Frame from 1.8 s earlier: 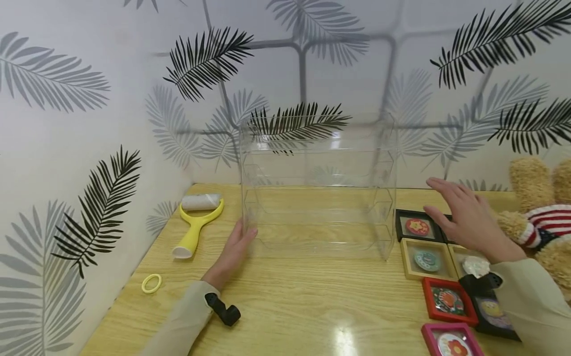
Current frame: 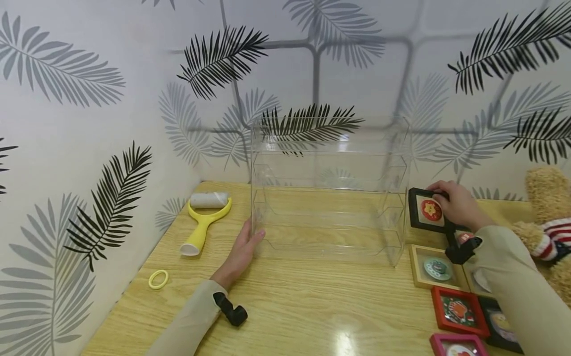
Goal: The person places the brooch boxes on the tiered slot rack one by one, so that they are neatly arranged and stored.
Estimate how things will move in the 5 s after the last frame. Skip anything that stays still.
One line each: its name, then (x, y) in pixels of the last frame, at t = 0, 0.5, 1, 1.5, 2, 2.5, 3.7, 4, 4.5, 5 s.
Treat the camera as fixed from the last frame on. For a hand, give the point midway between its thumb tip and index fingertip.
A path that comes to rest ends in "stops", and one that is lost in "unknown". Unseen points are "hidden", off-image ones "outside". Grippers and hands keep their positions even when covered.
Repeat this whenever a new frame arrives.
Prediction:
black brooch box with red star badge: (430, 211) (447, 183) (446, 129) (379, 101) (321, 108) (293, 116) (284, 129) stops
right hand: (420, 191) (439, 164) (448, 111) (385, 85) (329, 94) (301, 106) (362, 111) (411, 130) (438, 186) (446, 212)

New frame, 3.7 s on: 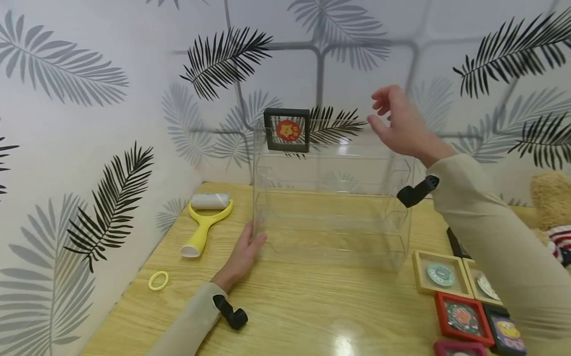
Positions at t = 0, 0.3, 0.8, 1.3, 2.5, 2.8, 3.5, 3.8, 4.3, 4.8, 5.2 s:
black brooch box with orange badge: (458, 244) (458, 244) (458, 244) (458, 244) (473, 238) (476, 225) (470, 189) (471, 151) (449, 99) (406, 92) (375, 109)
right hand: (366, 113) (416, 133) (441, 190) (449, 216) (444, 213) (448, 199) (456, 163) (464, 129) (452, 86) (406, 82) (374, 99)

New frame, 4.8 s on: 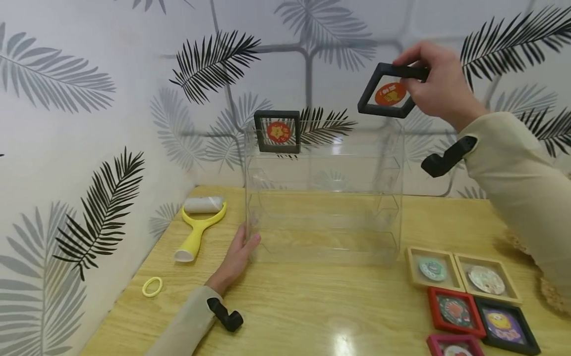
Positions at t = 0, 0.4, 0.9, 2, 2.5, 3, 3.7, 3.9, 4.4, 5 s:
black brooch box with orange badge: (391, 91) (362, 108) (349, 128) stops
cream brooch box with green badge: (433, 269) (433, 269) (433, 269) (433, 269) (433, 269) (433, 269) (433, 269) (433, 269) (433, 269) (428, 251)
right hand: (392, 82) (362, 98) (348, 116) (379, 115) (418, 158) (412, 216) (408, 244) (408, 245) (407, 246) (409, 225)

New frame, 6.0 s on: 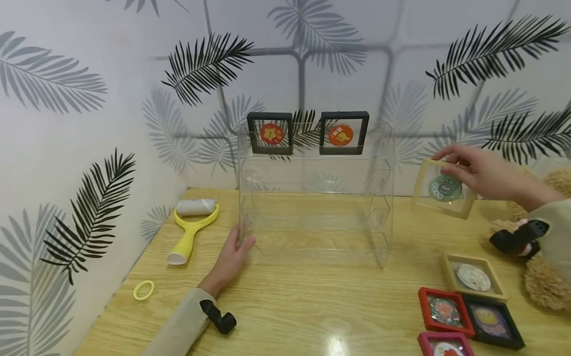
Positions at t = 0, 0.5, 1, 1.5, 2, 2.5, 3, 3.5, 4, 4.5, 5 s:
cream brooch box with green badge: (445, 188) (437, 148) (374, 135) (318, 147) (289, 161) (285, 172) stops
right hand: (425, 166) (416, 127) (363, 118) (311, 133) (283, 150) (276, 162) (281, 158) (309, 157) (364, 169) (405, 200) (421, 226)

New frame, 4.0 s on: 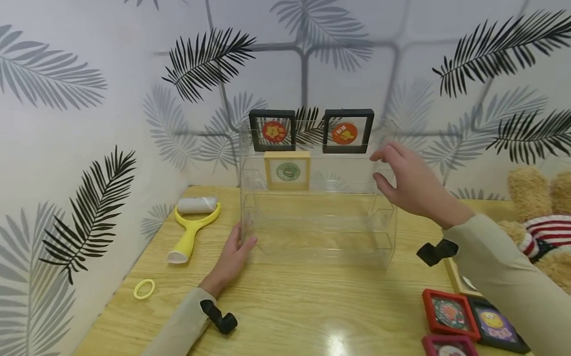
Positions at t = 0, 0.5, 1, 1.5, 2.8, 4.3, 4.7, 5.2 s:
cream brooch box with white badge: (465, 279) (465, 279) (465, 279) (478, 277) (458, 243) (389, 130) (348, 153) (347, 163)
right hand: (369, 169) (410, 200) (426, 227) (434, 246) (431, 211) (386, 119) (345, 142) (343, 153)

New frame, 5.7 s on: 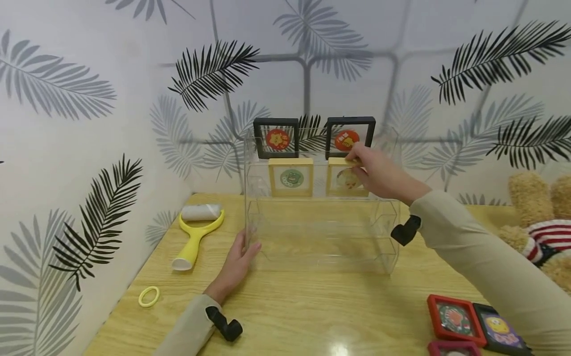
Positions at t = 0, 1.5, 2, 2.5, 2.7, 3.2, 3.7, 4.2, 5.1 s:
red brooch box: (455, 319) (455, 319) (455, 319) (455, 313) (456, 303) (449, 275) (417, 236) (363, 210) (301, 213)
right hand: (345, 167) (435, 251) (430, 275) (428, 282) (428, 273) (433, 249) (416, 221) (362, 205) (300, 207)

